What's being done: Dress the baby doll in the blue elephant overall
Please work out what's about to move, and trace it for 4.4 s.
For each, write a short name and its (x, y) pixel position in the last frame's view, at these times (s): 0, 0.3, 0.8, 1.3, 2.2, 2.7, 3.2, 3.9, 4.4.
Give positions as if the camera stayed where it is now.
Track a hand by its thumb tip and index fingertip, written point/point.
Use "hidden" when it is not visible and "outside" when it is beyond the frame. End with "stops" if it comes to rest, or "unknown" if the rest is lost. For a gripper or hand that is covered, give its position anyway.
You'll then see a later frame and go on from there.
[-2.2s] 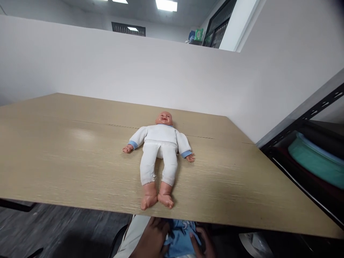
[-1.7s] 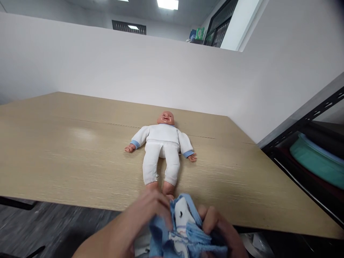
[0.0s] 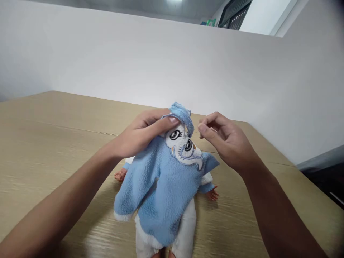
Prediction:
blue elephant overall: (167, 168) (166, 169) (169, 170) (169, 174) (191, 172) (176, 173) (182, 181) (198, 186) (193, 169)
left hand: (180, 118)/(165, 135) (174, 108)/(163, 130) (172, 109)/(177, 121) (177, 109)/(168, 127) (179, 117)/(188, 121) (182, 132)/(174, 134) (179, 152)/(186, 146) (181, 171)/(177, 166) (176, 183)/(160, 175)
right hand: (197, 126)/(199, 130) (188, 150)/(176, 136) (200, 147)/(184, 146) (224, 137)/(238, 158) (212, 145)/(199, 126) (198, 190)/(182, 168) (206, 206)/(185, 185) outside/(205, 231) (231, 212)/(198, 194)

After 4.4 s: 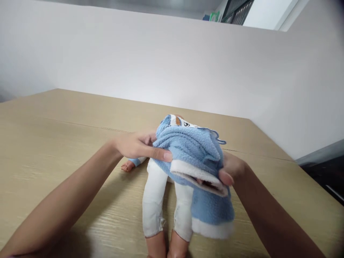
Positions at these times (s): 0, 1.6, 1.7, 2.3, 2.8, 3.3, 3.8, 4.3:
blue elephant overall: (193, 159) (176, 192) (175, 199) (159, 231) (159, 237) (155, 238) (157, 229) (161, 205)
baby doll in white clothes: (169, 176) (169, 176) (169, 176) (169, 176) (169, 176) (169, 176) (166, 167) (169, 161)
left hand: (179, 166)/(164, 161) (163, 196)/(163, 184) (160, 205)/(162, 188) (147, 232)/(147, 223) (144, 229)/(145, 230) (137, 246)/(142, 217) (142, 238)/(145, 217) (139, 200)/(141, 188)
right hand: (225, 187)/(198, 178) (173, 190)/(173, 186) (174, 199)/(172, 190) (167, 240)/(162, 226) (158, 238)/(151, 218) (159, 237)/(152, 220) (162, 235)/(156, 218) (160, 217)/(157, 205)

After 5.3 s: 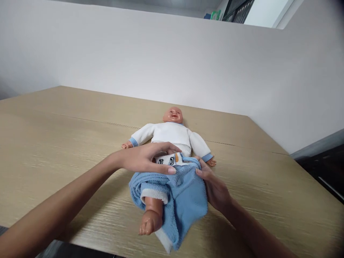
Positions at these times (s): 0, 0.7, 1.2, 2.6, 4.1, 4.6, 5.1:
blue elephant overall: (175, 190) (183, 185) (184, 187) (186, 190) (186, 208) (183, 214) (182, 216)
left hand: (175, 171)/(181, 156) (167, 195)/(180, 187) (174, 197)/(177, 195) (159, 209)/(179, 197) (182, 204)/(187, 184) (178, 216)/(186, 184) (174, 218)/(186, 188)
right hand: (195, 169)/(192, 166) (202, 171)/(192, 166) (202, 174)/(188, 173) (209, 187)/(187, 177) (194, 218)/(195, 200) unknown

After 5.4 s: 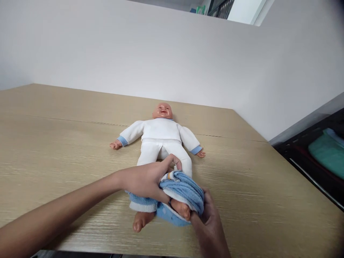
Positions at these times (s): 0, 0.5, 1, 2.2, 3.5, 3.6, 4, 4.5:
blue elephant overall: (173, 195) (170, 182) (161, 171) (158, 157) (160, 163) stops
left hand: (170, 206)/(178, 174) (167, 194)/(168, 176) (149, 164)/(151, 159) unknown
right hand: (184, 205)/(189, 187) (185, 194)/(184, 178) (181, 159)/(181, 158) (177, 135)/(178, 138) (182, 146)/(176, 141) (181, 146)/(176, 139) (181, 143)/(176, 141) (182, 146)/(180, 143)

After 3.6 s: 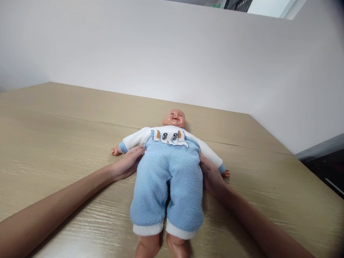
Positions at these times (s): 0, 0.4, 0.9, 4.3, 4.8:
left hand: (154, 152)/(154, 151) (149, 147)/(152, 152) (149, 146)/(152, 146) (145, 141)/(145, 144) (147, 135)/(147, 141)
right hand: (194, 156)/(187, 147) (194, 153)/(187, 148) (194, 157)/(192, 152) (195, 160)/(194, 159) (194, 145)/(192, 149)

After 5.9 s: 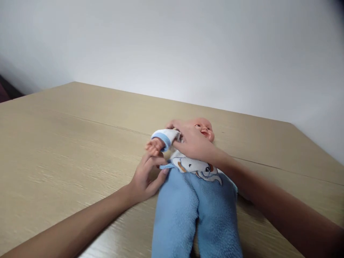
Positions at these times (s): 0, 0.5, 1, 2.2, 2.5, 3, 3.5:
left hand: (165, 169)/(167, 166) (155, 157)/(155, 155) (165, 145)/(160, 147) (185, 151)/(182, 144) (184, 147)/(184, 145) (183, 143)/(176, 146) (173, 157)/(176, 144)
right hand: (175, 140)/(166, 133) (174, 145)/(167, 140) (180, 154)/(186, 153) (193, 150)/(197, 148) (194, 149)/(197, 147) (194, 147)/(198, 147) (210, 154)/(218, 164)

